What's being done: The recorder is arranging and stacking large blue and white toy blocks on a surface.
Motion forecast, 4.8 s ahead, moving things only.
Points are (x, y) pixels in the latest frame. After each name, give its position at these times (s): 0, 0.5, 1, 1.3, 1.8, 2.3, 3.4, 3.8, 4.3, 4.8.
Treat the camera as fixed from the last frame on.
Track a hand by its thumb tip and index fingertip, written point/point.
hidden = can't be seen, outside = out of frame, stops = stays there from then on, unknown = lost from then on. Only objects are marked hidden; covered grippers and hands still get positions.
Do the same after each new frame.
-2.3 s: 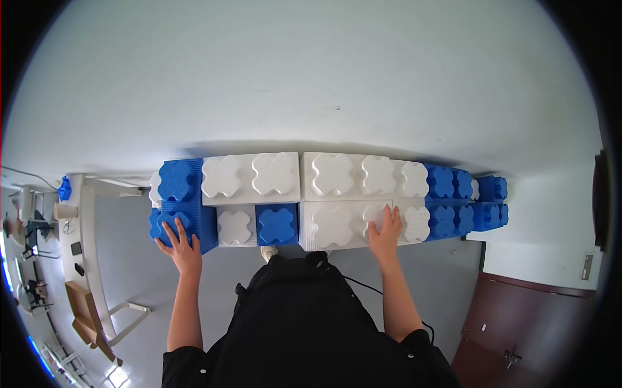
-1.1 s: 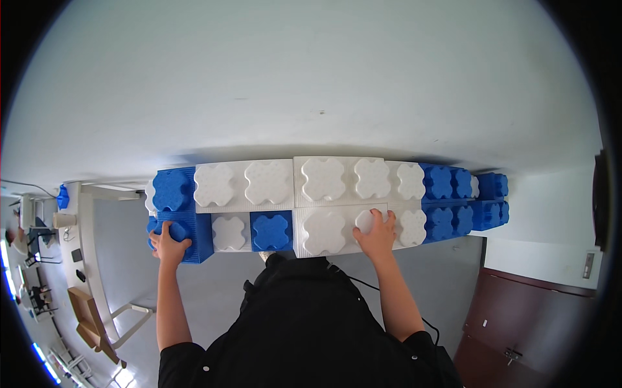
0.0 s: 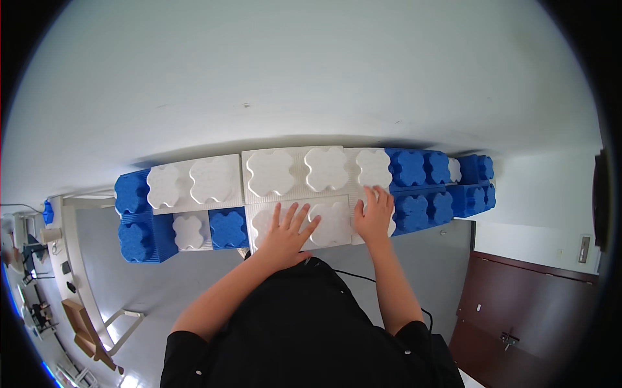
white two-stud toy block: (298, 224) (297, 224) (296, 225) (299, 227) (298, 231) (301, 233) (251, 261) (238, 262) (243, 265) (248, 250)
left hand: (310, 254)/(317, 218) (324, 245)/(345, 207) (321, 245)/(344, 208) (313, 216)/(311, 195) (278, 194)/(265, 177) (286, 194)/(272, 174) (179, 255)/(187, 233) (202, 270)/(187, 236) (207, 271)/(199, 242) (216, 267)/(201, 232)
right hand: (352, 208)/(358, 186) (356, 202)/(361, 177) (356, 202)/(359, 176) (351, 208)/(356, 186) (287, 262)/(267, 215) (291, 253)/(272, 217) (256, 293)/(241, 231) (235, 287)/(212, 244) (242, 286)/(216, 247) (246, 273)/(220, 237)

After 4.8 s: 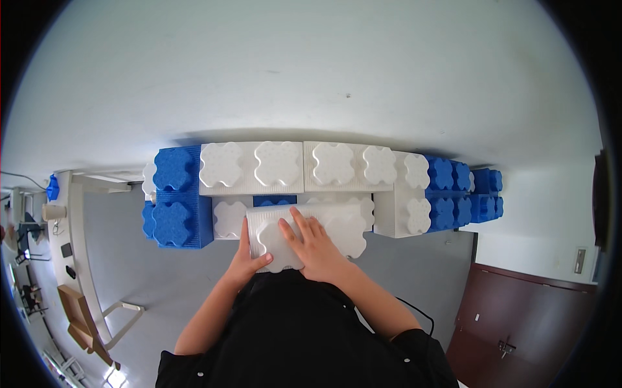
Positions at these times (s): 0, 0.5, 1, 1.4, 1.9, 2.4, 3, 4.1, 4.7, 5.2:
white two-stud toy block: (306, 237) (312, 220) (305, 221) (306, 221) (307, 220) (306, 218) (305, 216) (350, 217) stops
left hand: (271, 253)/(248, 219) (264, 232)/(246, 207) (262, 219)/(246, 204) (268, 217)/(247, 206) (271, 211)/(253, 202) (274, 212)/(253, 212) (274, 213)/(253, 209) (326, 219)/(312, 196) (401, 234)/(407, 204) (400, 241)/(408, 206)
right hand: (298, 262)/(281, 221) (337, 226)/(354, 193) (334, 216)/(340, 203) (337, 216)/(342, 205) (339, 209)/(342, 203) (337, 208)/(346, 206) (336, 208)/(343, 205) (423, 197)/(430, 178) (425, 196)/(431, 177) (421, 197)/(425, 178)

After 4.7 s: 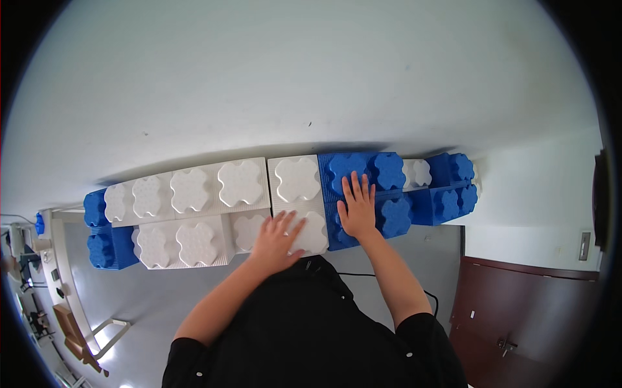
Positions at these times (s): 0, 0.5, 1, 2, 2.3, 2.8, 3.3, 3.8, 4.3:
white two-stud toy block: (298, 205) (296, 204) (305, 204) (297, 275) (310, 269) (282, 260) (275, 241) stops
left hand: (300, 252)/(300, 218) (307, 259)/(315, 217) (314, 265)/(325, 219) (318, 297)/(269, 257) (348, 292)/(310, 248) (316, 291)/(295, 239) (308, 263)/(298, 220) (261, 239)/(251, 211) (257, 239)/(241, 216)
right hand: (340, 202)/(344, 178) (334, 204)/(335, 180) (332, 205)/(333, 180) (351, 275)/(337, 240) (348, 277)/(350, 226) (321, 280)/(332, 232) (317, 251)/(325, 220) (302, 254)/(306, 207) (303, 258)/(292, 214)

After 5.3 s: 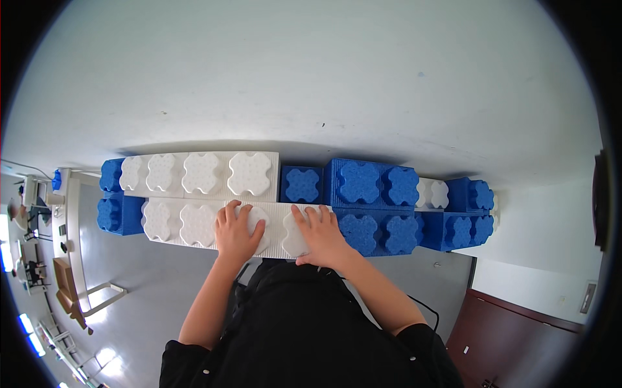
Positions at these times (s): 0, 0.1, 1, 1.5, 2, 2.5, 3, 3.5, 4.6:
left hand: (262, 225)/(250, 208) (262, 224)/(249, 208) (260, 241)/(246, 225) (259, 223)/(249, 210) (262, 225)/(251, 213) (261, 224)/(251, 213) (260, 221)/(250, 210) (260, 221)/(250, 209) (391, 247)/(394, 221)
right hand: (299, 262)/(295, 208) (296, 264)/(295, 208) (289, 270)/(292, 223) (289, 257)/(295, 210) (289, 256)/(294, 212) (288, 254)/(293, 210) (315, 237)/(335, 207) (353, 230)/(383, 219) (376, 206)/(372, 176)

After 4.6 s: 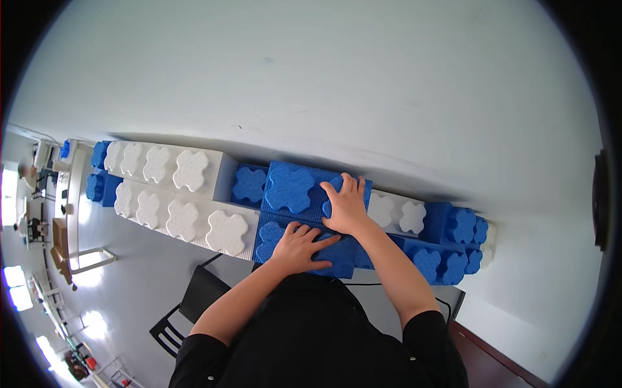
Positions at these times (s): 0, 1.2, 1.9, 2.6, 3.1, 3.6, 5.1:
blue two-stud toy block: (317, 193) (326, 180) (306, 194) (268, 180) (265, 182) (266, 183) (270, 183)
left hand: (329, 265)/(338, 237) (330, 265)/(339, 236) (298, 263)/(307, 253) (204, 221)/(204, 206) (255, 187)/(253, 155) (259, 191)/(256, 161) (337, 253)/(334, 225)
right hand: (326, 218)/(324, 184) (354, 214)/(353, 171) (328, 228)/(328, 185) (286, 204)/(295, 156) (282, 186)/(296, 157) (283, 192)/(296, 164) (394, 282)/(412, 240)

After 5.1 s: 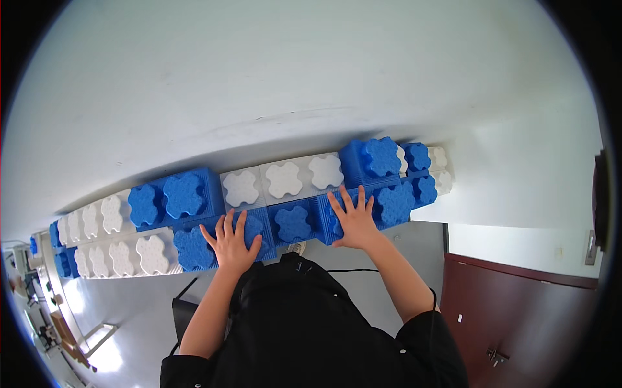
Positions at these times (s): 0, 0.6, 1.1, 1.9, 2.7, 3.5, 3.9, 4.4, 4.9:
left hand: (258, 238)/(242, 212) (263, 235)/(247, 211) (255, 239)/(241, 216) (289, 220)/(293, 221) (287, 226)/(289, 224) (299, 241)/(290, 235) (301, 238)/(294, 232) stops
right hand: (337, 243)/(331, 194) (339, 238)/(338, 194) (376, 218)/(400, 185) (381, 193)/(374, 198) (382, 196)/(376, 196) (337, 239)/(320, 203) (345, 232)/(323, 201) (347, 232)/(325, 203) (367, 228)/(344, 198)

